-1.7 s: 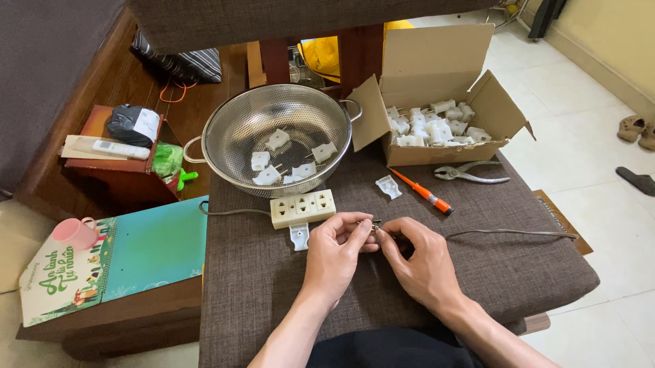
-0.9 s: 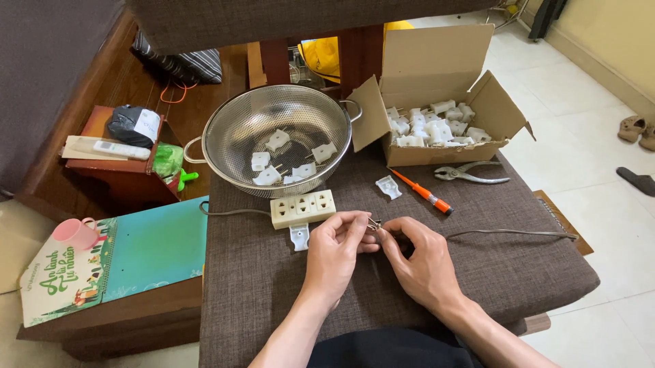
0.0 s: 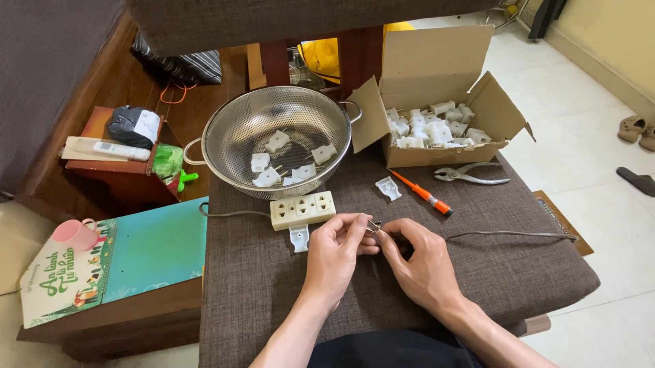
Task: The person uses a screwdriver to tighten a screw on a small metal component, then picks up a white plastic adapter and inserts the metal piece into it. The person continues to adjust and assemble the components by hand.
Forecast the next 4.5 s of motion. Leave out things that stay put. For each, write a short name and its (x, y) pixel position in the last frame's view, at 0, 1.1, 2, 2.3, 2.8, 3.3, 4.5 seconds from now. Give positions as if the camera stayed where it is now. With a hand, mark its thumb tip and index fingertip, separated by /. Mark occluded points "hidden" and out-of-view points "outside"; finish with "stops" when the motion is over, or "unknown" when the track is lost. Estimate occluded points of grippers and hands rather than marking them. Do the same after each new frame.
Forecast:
metal plug prongs on grey cord: (374, 227) (377, 222) (398, 211) (396, 211) (394, 212) (391, 212) (370, 221)
white plastic plug casing half: (299, 238) hidden (336, 242) (336, 241) (336, 243) (337, 242) (356, 220)
left hand: (366, 217)/(374, 222) (334, 253)/(332, 229) (333, 254)/(334, 240) (335, 255)/(334, 237) (324, 243)/(319, 231) (338, 242)/(330, 241) (365, 230)/(360, 206)
right hand: (381, 236)/(383, 237) (387, 231)/(387, 235) (407, 221)/(404, 228) (404, 221)/(402, 228) (404, 221)/(401, 228) (397, 227)/(399, 219) (379, 228)/(375, 238)

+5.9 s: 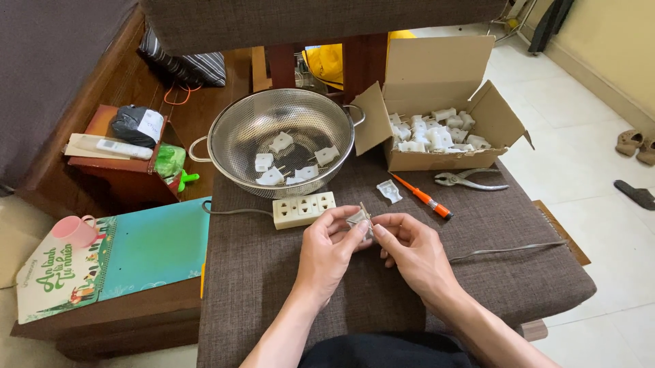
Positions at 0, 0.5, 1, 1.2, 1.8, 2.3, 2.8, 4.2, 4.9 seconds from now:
white plastic plug casing half: (359, 222) (360, 228) (365, 225) (366, 226) (367, 225) (369, 230) (370, 237) stops
left hand: (368, 224)/(362, 210) (363, 223)/(366, 213) (362, 222)/(361, 221) (362, 222)/(360, 222) (365, 223)/(362, 224) (371, 226)/(367, 228) (368, 225)/(364, 226) (370, 224)/(368, 223) (369, 222)/(372, 218)
right hand: (375, 229)/(370, 227) (368, 232)/(366, 229) (370, 231)/(365, 226) (372, 228)/(369, 233) (371, 230)/(366, 230) (373, 230)/(368, 237) (371, 232)/(368, 239) (373, 236)/(370, 234) (371, 232)/(374, 243)

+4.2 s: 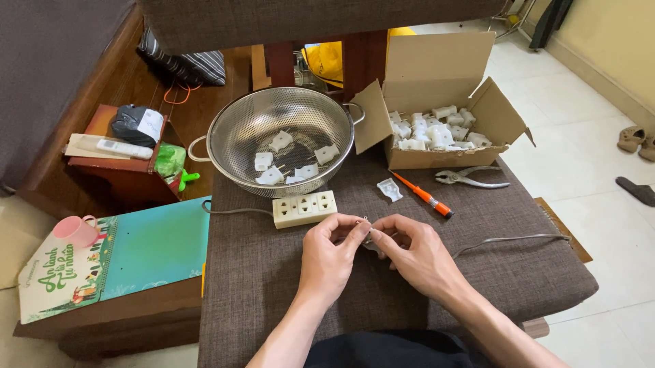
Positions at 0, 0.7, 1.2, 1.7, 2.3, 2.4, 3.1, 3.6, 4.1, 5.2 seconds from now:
metal plug prongs on grey cord: (366, 224) (369, 226) (387, 213) (378, 218) (375, 220) (374, 220) stops
white plastic plug casing half: (369, 237) (371, 241) (388, 220) (380, 223) (381, 227) (381, 227) (380, 235) (376, 229) stops
left hand: (369, 224)/(367, 223) (368, 222)/(371, 217) (389, 238)/(377, 219) (383, 229)/(377, 235) (380, 229)/(375, 223) (378, 229)/(373, 232) (374, 233)/(372, 232) (373, 234)/(368, 236) (370, 231)/(366, 233) (372, 227)/(363, 214)
right hand: (373, 236)/(370, 233) (370, 231)/(374, 242) (394, 209)/(388, 215) (387, 218)/(381, 226) (384, 221)/(381, 227) (383, 220)/(382, 228) (377, 225)/(375, 222) (377, 225)/(372, 218) (374, 226)/(371, 216) (377, 221)/(373, 220)

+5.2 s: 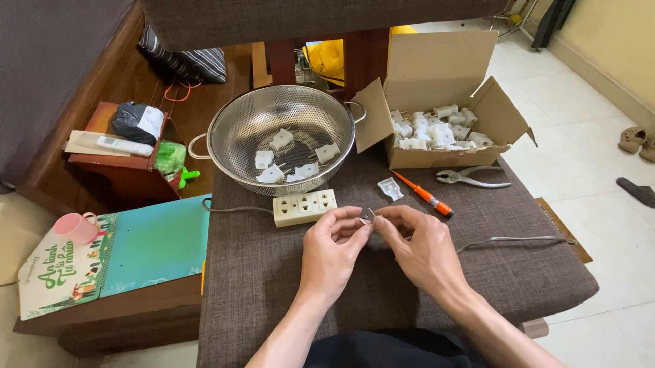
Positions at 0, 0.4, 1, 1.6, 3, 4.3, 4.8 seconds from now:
left hand: (372, 226)/(363, 214) (376, 225)/(368, 220) (375, 229)/(374, 221) (375, 226)/(379, 215) (371, 218)/(377, 203) (362, 211)/(366, 201) (369, 210)/(371, 216)
right hand: (377, 221)/(374, 219) (382, 222)/(384, 222) (380, 236)/(384, 224) (381, 234)/(383, 222) (379, 225)/(380, 218) (371, 220)/(374, 211) (378, 223)/(374, 215)

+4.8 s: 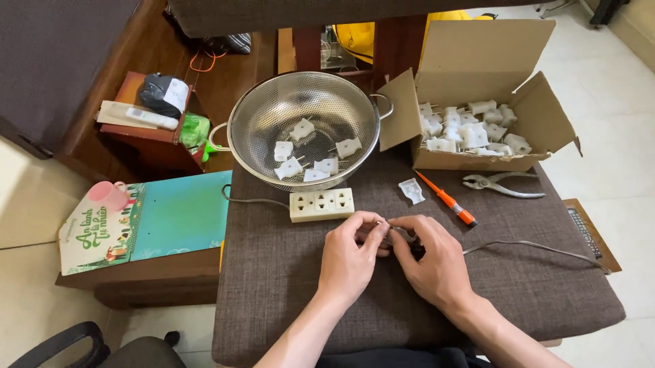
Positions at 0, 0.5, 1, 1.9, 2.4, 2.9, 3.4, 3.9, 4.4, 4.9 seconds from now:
white plastic plug casing half: hidden hidden (390, 224) (391, 222) (394, 230) (398, 242) (401, 242) (399, 240) (395, 235) (394, 237)
left hand: (387, 223)/(389, 229) (388, 222)/(387, 228) (396, 230)/(390, 216) (390, 221)/(391, 214) (389, 223)/(387, 217) (397, 233)/(397, 226) (398, 234)/(399, 229) (394, 226)/(396, 222) stops
right hand: (395, 234)/(392, 226) (391, 231)/(387, 222) (401, 222)/(393, 211) (392, 230)/(395, 254) (398, 222)/(404, 214) (395, 215)/(389, 219) (399, 215)/(392, 224) (399, 220)/(396, 222) (395, 225)/(394, 220) (395, 227)/(397, 221)

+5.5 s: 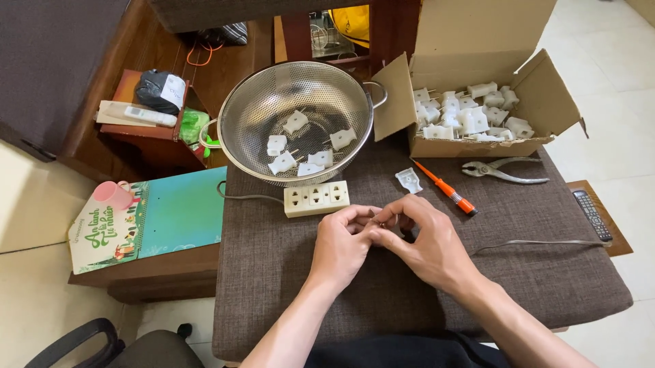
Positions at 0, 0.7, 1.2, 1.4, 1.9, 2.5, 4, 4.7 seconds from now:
metal plug prongs on grey cord: (381, 223) (386, 216) (387, 217) (386, 215) (382, 214) (385, 158) (373, 169) (370, 177)
white plastic plug casing half: (388, 231) (390, 232) (388, 234) (384, 232) (387, 221) (381, 172) (380, 169) (380, 176)
left hand: (383, 226)/(384, 212) (381, 218)/(386, 217) (376, 214)/(385, 216) (374, 212)/(382, 213) (391, 224)/(390, 209) (393, 173)/(380, 157) (386, 187)/(368, 148) (388, 191)/(373, 156)
right hand: (370, 233)/(379, 219) (391, 209)/(393, 211) (393, 210)/(390, 216) (393, 208)/(389, 214) (395, 203)/(391, 206) (411, 197)/(392, 226) (400, 204)/(380, 222) (397, 207)/(381, 220)

